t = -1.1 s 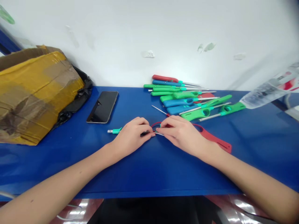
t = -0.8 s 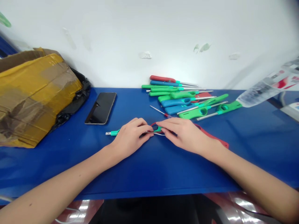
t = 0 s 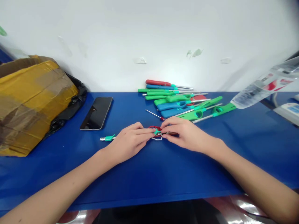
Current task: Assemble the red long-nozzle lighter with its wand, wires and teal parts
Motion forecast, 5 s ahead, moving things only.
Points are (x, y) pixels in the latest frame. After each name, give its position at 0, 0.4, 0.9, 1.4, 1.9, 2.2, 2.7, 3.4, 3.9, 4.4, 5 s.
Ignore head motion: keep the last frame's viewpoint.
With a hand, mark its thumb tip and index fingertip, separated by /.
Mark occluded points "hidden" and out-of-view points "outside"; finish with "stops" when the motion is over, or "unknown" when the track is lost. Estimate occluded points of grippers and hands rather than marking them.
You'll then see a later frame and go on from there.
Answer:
right hand: (164, 136)/(161, 135) (165, 132)/(162, 132) (164, 131)/(160, 131) (163, 130)/(160, 130) (163, 130)/(161, 130) (162, 132)/(160, 130) (162, 133)/(160, 131) (162, 134)/(159, 132) (161, 133)/(159, 133) (164, 133)/(161, 133) (162, 135)/(160, 139)

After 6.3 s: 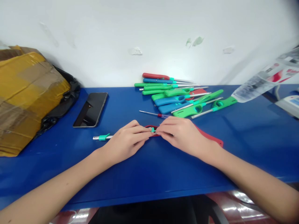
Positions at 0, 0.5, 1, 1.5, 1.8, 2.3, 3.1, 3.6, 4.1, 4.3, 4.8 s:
right hand: (159, 131)/(158, 135) (163, 138)/(159, 139) (163, 137)/(156, 137) (164, 125)/(160, 128) (162, 126)/(160, 130) (163, 128)/(160, 129) (162, 128)/(159, 130) (164, 128)/(162, 129) (163, 127)/(161, 128) (163, 127)/(161, 128) (165, 134)/(159, 129)

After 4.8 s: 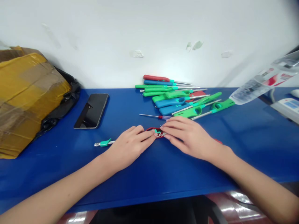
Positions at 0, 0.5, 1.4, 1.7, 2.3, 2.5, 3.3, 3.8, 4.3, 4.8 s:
open red long-nozzle lighter: (155, 133) (155, 133) (155, 134) (153, 134) (150, 134) stops
left hand: (150, 142)/(157, 135) (150, 142)/(157, 136) (147, 140)/(155, 135) (149, 136)/(152, 137) (151, 137)/(153, 136) (151, 136)/(152, 136) (148, 138)/(151, 137) (153, 137)/(151, 136) (153, 136)/(151, 136) (152, 135)/(149, 135)
right hand: (167, 135)/(160, 131) (166, 140)/(157, 134) (167, 137)/(163, 132) (164, 139)/(162, 134) stops

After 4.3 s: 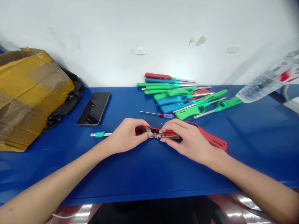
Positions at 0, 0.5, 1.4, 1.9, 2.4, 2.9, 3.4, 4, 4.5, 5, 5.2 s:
open red long-nozzle lighter: (149, 131) (148, 130) (150, 133) (149, 134) (149, 134) (149, 134) (150, 135) (152, 135) stops
left hand: (153, 134)/(151, 133) (152, 132)/(149, 132) (151, 137)/(153, 129) (151, 137)/(153, 134) (146, 130)/(147, 126) (134, 137)/(134, 137) (134, 140)/(134, 137) (148, 142)/(154, 135) (149, 142)/(155, 137) stops

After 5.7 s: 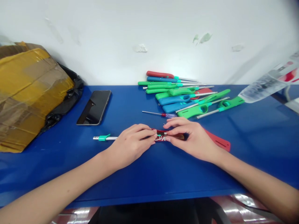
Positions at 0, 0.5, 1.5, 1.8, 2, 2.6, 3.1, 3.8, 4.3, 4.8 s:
open red long-nozzle lighter: (156, 135) (156, 135) (157, 136) (157, 136) (157, 135) (157, 136) (156, 139) (157, 143) stops
clear lighter fuel tank: (175, 137) (174, 136) (175, 136) (175, 138) (175, 136) (176, 139) (177, 141) (173, 147) (177, 149) (177, 149)
left hand: (155, 142)/(158, 139) (154, 142)/(159, 139) (154, 142)/(159, 139) (154, 142)/(159, 138) (155, 142)/(159, 138) (155, 142)/(159, 137) (153, 147)/(158, 142) (155, 148)/(156, 146) (154, 156)/(159, 147) (154, 152)/(158, 148)
right hand: (166, 137)/(166, 139) (169, 136)/(168, 134) (169, 139)/(169, 137) (173, 139)/(167, 138) (173, 143)/(167, 143) (172, 141)/(166, 141) (171, 139)/(164, 135) (166, 138)/(163, 138) (172, 141)/(167, 143) (171, 142)/(168, 145)

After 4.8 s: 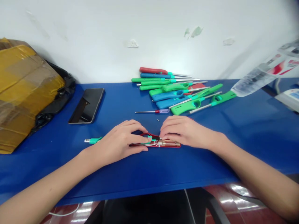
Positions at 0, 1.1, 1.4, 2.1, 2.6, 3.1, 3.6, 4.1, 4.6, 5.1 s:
open red long-nozzle lighter: (150, 141) (150, 141) (150, 139) (150, 134) (151, 133) (151, 134) stops
clear lighter fuel tank: (170, 144) (172, 145) (170, 152) stops
left hand: (147, 148)/(151, 144) (147, 147)/(151, 142) (149, 146)/(152, 141) (147, 142)/(152, 136) (146, 141)/(152, 135) (150, 137)/(154, 132) (149, 137)/(154, 137) stops
right hand: (164, 137)/(161, 141) (163, 139)/(162, 138) (164, 137)/(165, 140) (163, 132)/(162, 134) (162, 131)/(159, 133) (162, 131)/(160, 132) (162, 132)/(159, 133) (163, 134)/(161, 137) (168, 142)/(155, 141) (167, 138)/(162, 139)

